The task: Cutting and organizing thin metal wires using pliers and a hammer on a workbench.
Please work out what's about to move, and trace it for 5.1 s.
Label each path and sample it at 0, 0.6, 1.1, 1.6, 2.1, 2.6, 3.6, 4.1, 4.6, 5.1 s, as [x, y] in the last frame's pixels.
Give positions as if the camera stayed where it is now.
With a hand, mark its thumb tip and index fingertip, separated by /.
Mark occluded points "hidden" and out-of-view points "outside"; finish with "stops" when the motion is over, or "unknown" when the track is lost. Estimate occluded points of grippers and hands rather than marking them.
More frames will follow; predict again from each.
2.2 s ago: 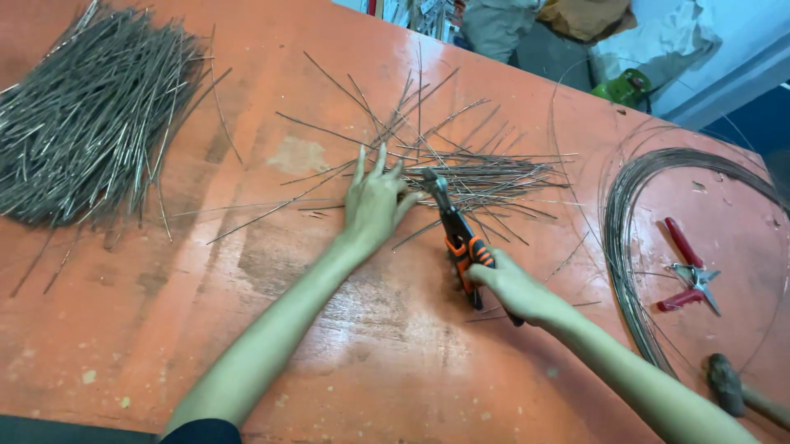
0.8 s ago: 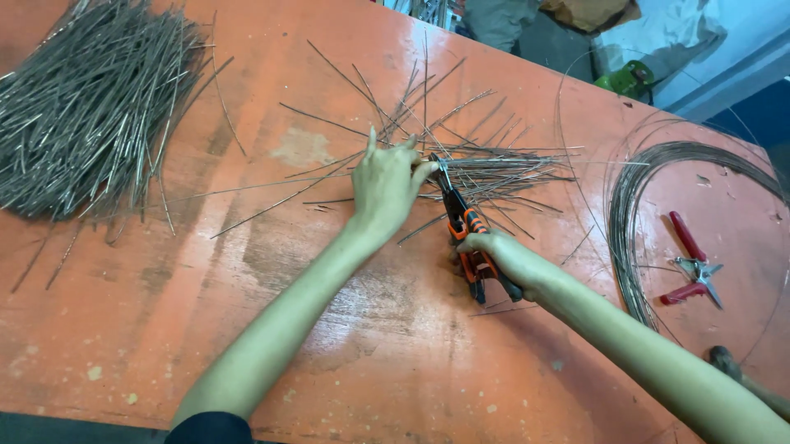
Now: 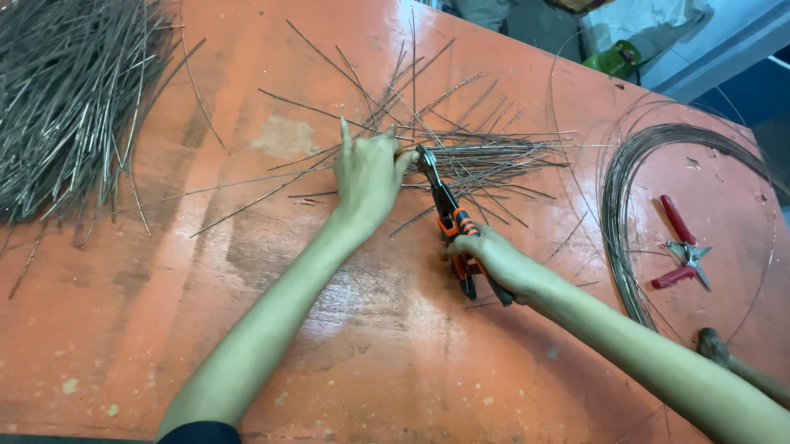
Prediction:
orange and black bolt cutters: [453, 218] [458, 222] [458, 225] [458, 222] [476, 213] [472, 216] [463, 209] [465, 240] [464, 248] [464, 248]
long thin wire strand: [323, 170] [295, 155] [300, 155] [307, 184] [321, 180] [321, 180] [293, 165] [303, 166] [332, 178] [285, 146]
left hand: [412, 155]/[404, 160] [388, 164]/[379, 163] [396, 158]/[381, 159] [386, 170]/[381, 178] [413, 164]/[400, 171] [391, 172]/[402, 176] [395, 155]/[380, 150] [403, 164]/[384, 164] [437, 186]/[417, 185] [380, 156]/[371, 147]
right hand: [447, 248]/[445, 243] [460, 260]/[460, 261] [455, 258]/[448, 251] [463, 252]/[454, 233] [472, 246]/[468, 250] [462, 246]/[458, 246] [456, 234]/[461, 234] [460, 277]/[486, 226] [448, 185]/[443, 182] [564, 168]/[557, 170]

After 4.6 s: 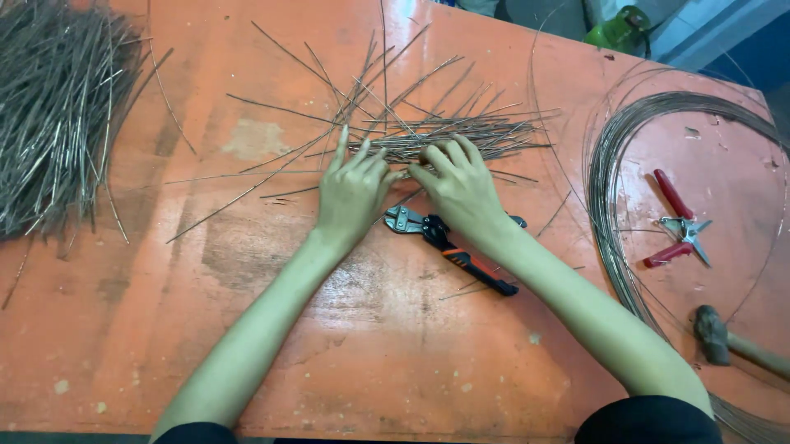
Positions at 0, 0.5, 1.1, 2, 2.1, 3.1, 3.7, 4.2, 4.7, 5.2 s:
long thin wire strand: [302, 171] [254, 144] [276, 173] [265, 181] [263, 185] [264, 186] [260, 180] stops
left hand: [408, 172]/[390, 173] [352, 147]/[343, 138] [377, 171]/[374, 169] [366, 165]/[346, 168] [365, 166]/[345, 170] [362, 168]/[343, 174] [361, 166]/[342, 173] [356, 164]/[335, 172] [356, 163]/[335, 171] [362, 165]/[341, 173]
right hand: [419, 170]/[413, 168] [537, 145]/[530, 148] [446, 146]/[459, 155] [424, 146]/[462, 147] [427, 143]/[467, 140] [421, 162]/[450, 155] [420, 155]/[449, 152] [433, 146]/[439, 144] [433, 148]/[442, 144] [427, 151]/[446, 153]

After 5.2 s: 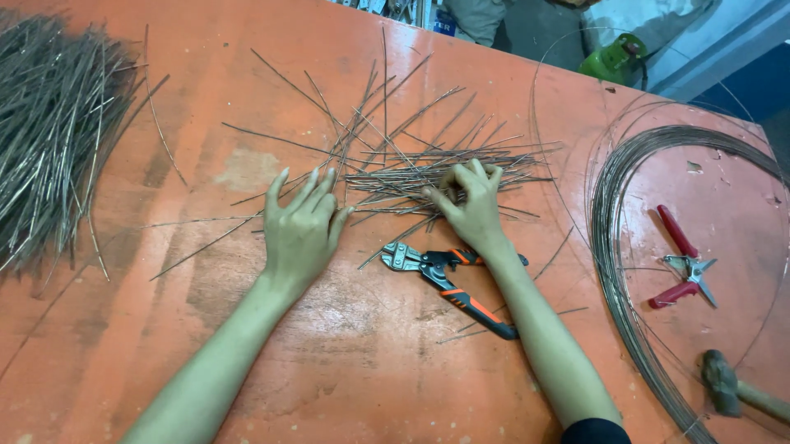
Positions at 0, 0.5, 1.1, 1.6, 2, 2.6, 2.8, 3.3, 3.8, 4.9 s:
orange and black bolt cutters: [439, 270] [439, 270] [439, 270] [439, 270] [439, 270] [439, 270] [439, 270] [439, 270] [439, 270] [463, 242]
long thin wire strand: [244, 218] [243, 215] [243, 215] [245, 228] [251, 231] [250, 223] [250, 222] [247, 210] [242, 215] [220, 212]
left hand: [355, 205]/[334, 212] [351, 202]/[330, 209] [351, 202]/[330, 209] [358, 204]/[339, 212] [371, 210]/[353, 215] [372, 213]/[353, 216] [371, 211]/[352, 213] [363, 207]/[339, 214] [364, 208]/[336, 214] [354, 204]/[328, 201]
right hand: [424, 190]/[443, 191] [431, 183]/[441, 179] [431, 186]/[442, 175] [439, 174]/[459, 150] [395, 204]/[432, 136] [396, 214]/[442, 133] [397, 207]/[440, 149] [402, 202]/[447, 142] [398, 207]/[447, 131] [481, 272]/[473, 235]

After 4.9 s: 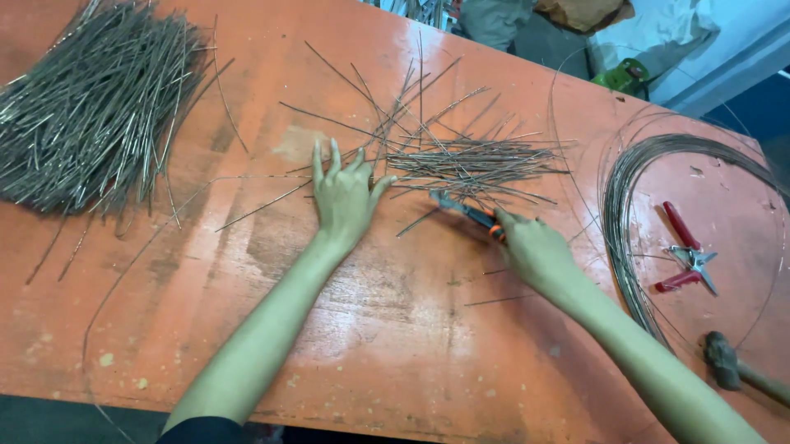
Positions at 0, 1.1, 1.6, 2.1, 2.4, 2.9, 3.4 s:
orange and black bolt cutters: [486, 222] [468, 207] [465, 201] [461, 213] [461, 208] [474, 209] [455, 232]
long thin wire strand: [278, 176] [303, 155] [307, 151] [307, 151] [302, 150] [281, 135] [306, 140]
left hand: [396, 177]/[371, 174] [426, 141]/[408, 151] [433, 142]/[414, 148] [436, 150]/[414, 152] [431, 152]/[409, 151] [403, 133]/[381, 135] [438, 169]/[419, 165]
right hand: [503, 247]/[497, 214] [464, 236]/[461, 236] [458, 230]/[457, 232] [448, 243]/[448, 243] [454, 243]/[456, 240] [467, 240]/[471, 242] [445, 263]/[472, 221]

